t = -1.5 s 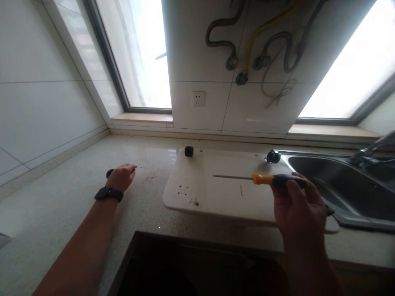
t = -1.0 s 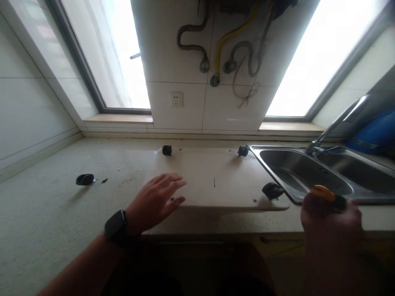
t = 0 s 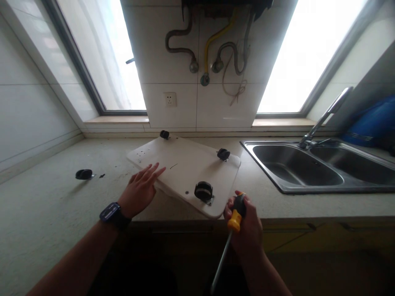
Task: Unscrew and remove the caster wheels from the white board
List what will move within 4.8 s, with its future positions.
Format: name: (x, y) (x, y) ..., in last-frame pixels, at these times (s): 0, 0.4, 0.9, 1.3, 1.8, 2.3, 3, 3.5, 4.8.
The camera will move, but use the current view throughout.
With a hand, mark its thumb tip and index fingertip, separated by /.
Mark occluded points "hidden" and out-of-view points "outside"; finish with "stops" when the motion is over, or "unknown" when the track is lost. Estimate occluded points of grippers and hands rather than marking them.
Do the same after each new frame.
yellow and black screwdriver: (233, 226) (202, 228) (174, 226) (195, 193) (161, 147) (158, 148) (156, 149) (154, 145) (149, 145)
white board with caster wheels: (186, 170) (182, 171) (179, 163) (179, 161) (180, 156) (177, 154) stops
left hand: (153, 185)/(165, 169) (171, 192)/(178, 178) (158, 179)/(167, 169) (155, 175)/(163, 166) (157, 167)/(164, 158) (152, 165)/(152, 153) (162, 164)/(169, 165) (161, 164)/(168, 163) (163, 165)/(163, 165)
right hand: (245, 195)/(238, 194) (222, 199)/(218, 197) (192, 196)/(194, 193) (210, 168)/(212, 165) (163, 127)/(165, 115) (161, 131)/(161, 121) (156, 139)/(157, 123) (150, 140)/(150, 121) (151, 138)/(150, 123)

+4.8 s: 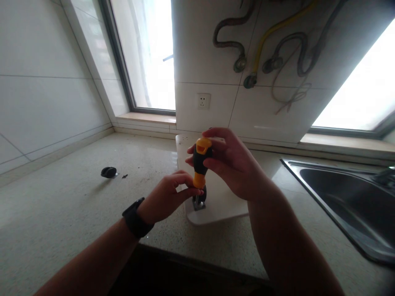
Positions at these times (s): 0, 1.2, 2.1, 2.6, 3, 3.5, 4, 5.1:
right hand: (203, 162)/(203, 139) (204, 165)/(200, 132) (195, 169)/(194, 133) (189, 171)/(196, 136) (200, 163)/(199, 132) (204, 166)/(204, 132) (205, 163)/(204, 130) (200, 165)/(200, 132)

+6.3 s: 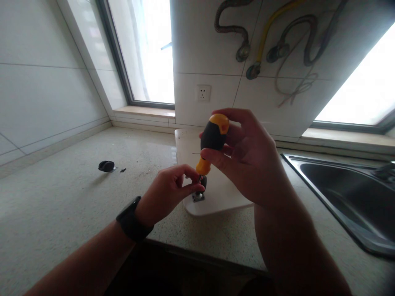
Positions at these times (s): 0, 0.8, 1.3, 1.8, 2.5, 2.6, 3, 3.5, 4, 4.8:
yellow and black screwdriver: (206, 160) (244, 130) (234, 133) (233, 137) (234, 139) (234, 139) (236, 141) (219, 158) stops
small dark screw: (199, 189) (177, 170) (120, 171) (121, 171) (119, 172) (120, 172) (124, 172) (121, 169) stops
left hand: (204, 187)/(197, 182) (176, 171)/(176, 173) (119, 173)/(118, 174) (121, 171)/(119, 171) (116, 172)/(117, 176) unknown
right hand: (201, 154)/(214, 119) (253, 116)/(279, 92) (235, 120)/(263, 97) (233, 124)/(261, 97) (231, 127)/(259, 101) (231, 128)/(260, 100) (233, 127)/(259, 99) (216, 148)/(227, 119) (211, 157)/(226, 126) (204, 159)/(232, 130)

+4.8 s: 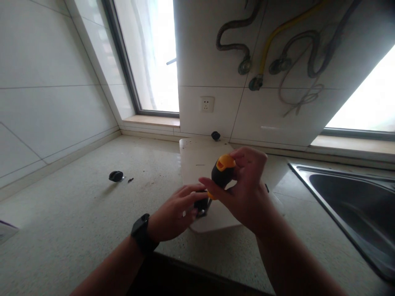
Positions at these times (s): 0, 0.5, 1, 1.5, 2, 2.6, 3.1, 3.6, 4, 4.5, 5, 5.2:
yellow and black screwdriver: (215, 186) (213, 186) (210, 184) (210, 183) (207, 180) (210, 182) (213, 183) (212, 182) (209, 181) stops
left hand: (194, 211)/(211, 196) (205, 208)/(215, 198) (212, 203)/(214, 205) (212, 200)/(204, 204) (217, 204)/(210, 195) (213, 204)/(215, 204) (215, 204)/(211, 205) (216, 205)/(205, 204) (219, 207)/(210, 199) (213, 202)/(216, 203) (215, 204)/(206, 204) (217, 205)/(205, 202)
right hand: (204, 184)/(228, 160) (205, 183)/(223, 162) (204, 181)/(217, 157) (210, 185)/(215, 151) (211, 179)/(211, 144) (202, 184)/(208, 154) (216, 182)/(220, 154) (209, 180)/(217, 149) (205, 183)/(212, 149) (211, 178)/(212, 144) (209, 178)/(212, 146) (205, 180)/(213, 146)

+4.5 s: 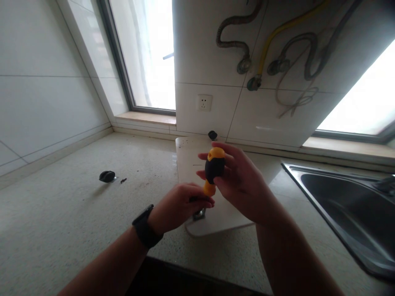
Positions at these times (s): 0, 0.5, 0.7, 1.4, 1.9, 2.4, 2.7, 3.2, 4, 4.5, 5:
yellow and black screwdriver: (210, 183) (211, 183) (212, 183) (214, 183) (212, 182) (212, 181) (212, 180) (216, 180) (217, 180) (235, 169) (250, 159)
small dark screw: hidden hidden hidden hidden hidden hidden hidden hidden hidden (207, 204) (206, 195)
left hand: (212, 205)/(215, 206) (214, 207)/(204, 206) (216, 208)/(203, 205) (213, 205)/(211, 205) (217, 209)/(204, 203) (213, 207)/(210, 205) (214, 206)/(203, 203) (212, 207)/(214, 206) (217, 208)/(206, 203) (209, 191)/(210, 199) (205, 192)/(204, 199)

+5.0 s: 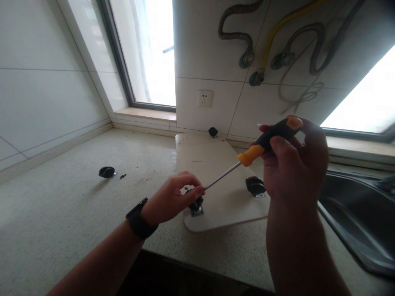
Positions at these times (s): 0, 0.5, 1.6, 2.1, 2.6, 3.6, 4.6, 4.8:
yellow and black screwdriver: (251, 155) (251, 157) (250, 160) (248, 160) (237, 164) (217, 172) (196, 183) (195, 183)
small dark screw: (204, 190) (117, 174) (118, 177) (120, 179) (124, 180) stops
left hand: (204, 188)/(203, 195) (120, 174)/(120, 176) (117, 177)/(119, 174) (123, 181)/(124, 178) (148, 184)/(153, 184) (196, 220)/(191, 189) (184, 224)/(186, 191) (183, 224)/(186, 190)
right hand: (269, 138)/(290, 120) (265, 140)/(291, 120) (256, 149)/(293, 123) (252, 153)/(287, 123) (241, 150)/(262, 127) (219, 166)/(234, 139) (195, 182)/(199, 156) (195, 181)/(199, 156)

